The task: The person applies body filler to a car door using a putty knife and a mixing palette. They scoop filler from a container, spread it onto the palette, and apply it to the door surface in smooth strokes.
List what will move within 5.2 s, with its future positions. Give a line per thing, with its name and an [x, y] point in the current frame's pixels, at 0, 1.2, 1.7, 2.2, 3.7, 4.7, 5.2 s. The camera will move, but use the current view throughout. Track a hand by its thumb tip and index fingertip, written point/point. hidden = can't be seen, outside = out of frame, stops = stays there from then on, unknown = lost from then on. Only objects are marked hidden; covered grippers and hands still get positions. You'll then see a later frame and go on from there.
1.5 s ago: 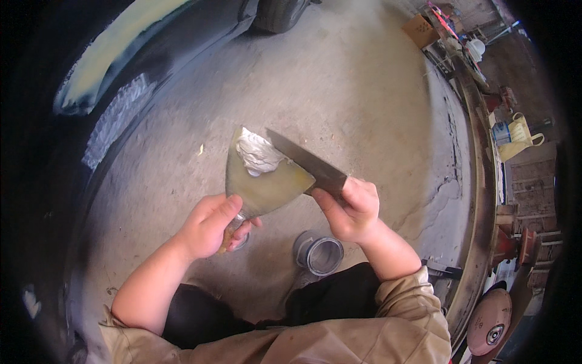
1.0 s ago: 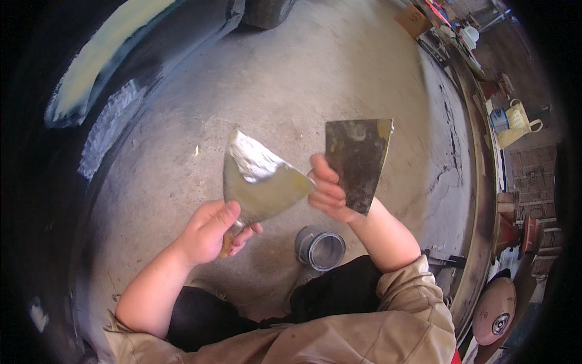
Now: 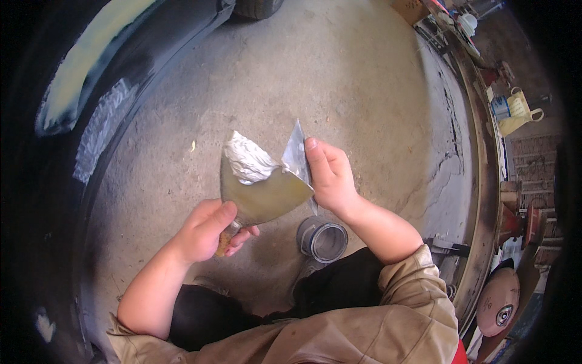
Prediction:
wide putty knife with wooden handle: [256, 186] [247, 172] [234, 163] [224, 161] [268, 193] [232, 164] [225, 170]
flat dark metal scraper plate: [299, 162] [315, 122] [309, 122] [304, 126] [341, 204] [315, 127] [274, 152]
left hand: [229, 200]/[254, 229] [222, 187]/[243, 214] [211, 179]/[236, 205] [207, 181]/[235, 199] [241, 210]/[262, 226] [204, 180]/[230, 204] [205, 187]/[228, 214]
right hand: [303, 144]/[296, 166] [324, 157]/[329, 121] [316, 155]/[327, 116] [320, 146]/[323, 118] [318, 180]/[304, 207] [317, 145]/[324, 125] [305, 176]/[297, 162]

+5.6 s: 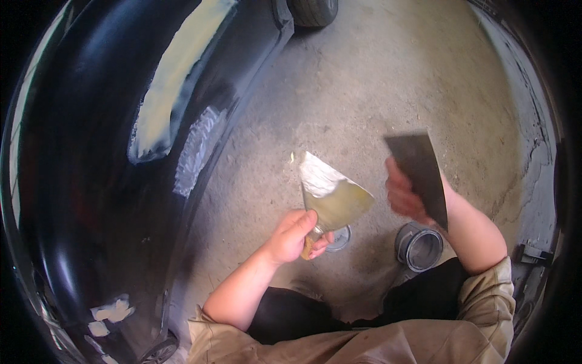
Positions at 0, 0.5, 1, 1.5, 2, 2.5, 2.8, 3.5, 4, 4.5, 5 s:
wide putty knife with wooden handle: [330, 196] [334, 200] [329, 187] [332, 190] [335, 187] [316, 185] [319, 186] [342, 227] [326, 206] [334, 198] [328, 182]
flat dark metal scraper plate: [420, 175] [388, 214] [373, 157] [379, 166] [373, 160] [369, 184] [381, 143] [394, 222] [379, 205] [383, 185] [379, 169]
left hand: [308, 209]/[331, 235] [308, 213]/[332, 239] [305, 201]/[327, 226] [313, 204]/[332, 226] [313, 205]/[332, 229] [299, 201]/[323, 222] [301, 203]/[324, 225] [316, 235]/[335, 253] [302, 224]/[327, 247] [310, 214]/[326, 238] [309, 202]/[329, 223]
right hand: [405, 157]/[410, 185] [359, 193]/[360, 214] [396, 176]/[405, 149] [388, 191]/[395, 168] [388, 175]/[387, 158] [379, 192]/[368, 180] [397, 146]/[397, 139] [370, 206]/[397, 214] [365, 184]/[368, 201] [401, 190]/[409, 182] [406, 185]/[408, 172]

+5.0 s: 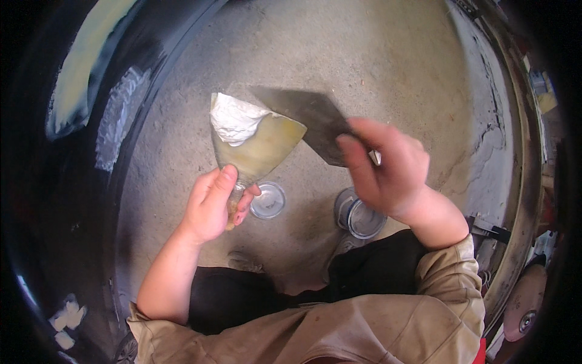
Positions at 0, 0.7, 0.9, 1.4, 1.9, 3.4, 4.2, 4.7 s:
wide putty knife with wooden handle: [251, 139] [209, 144] [236, 149] [322, 157] [339, 187] stops
flat dark metal scraper plate: [314, 120] [395, 172] [395, 205] [362, 212] hidden [352, 215] [354, 217] [365, 217]
left hand: [228, 164]/[255, 188] [224, 184]/[221, 181] [244, 184]/[242, 183] [326, 191]/[322, 187] [346, 213]/[335, 211] stops
right hand: [348, 140]/[351, 124] [406, 178]/[403, 169] [409, 209]/[406, 200] [370, 226]/[368, 226] [357, 226]/[355, 225] [350, 210]/[348, 209] [362, 207]/[356, 205] [368, 220]/[367, 212]

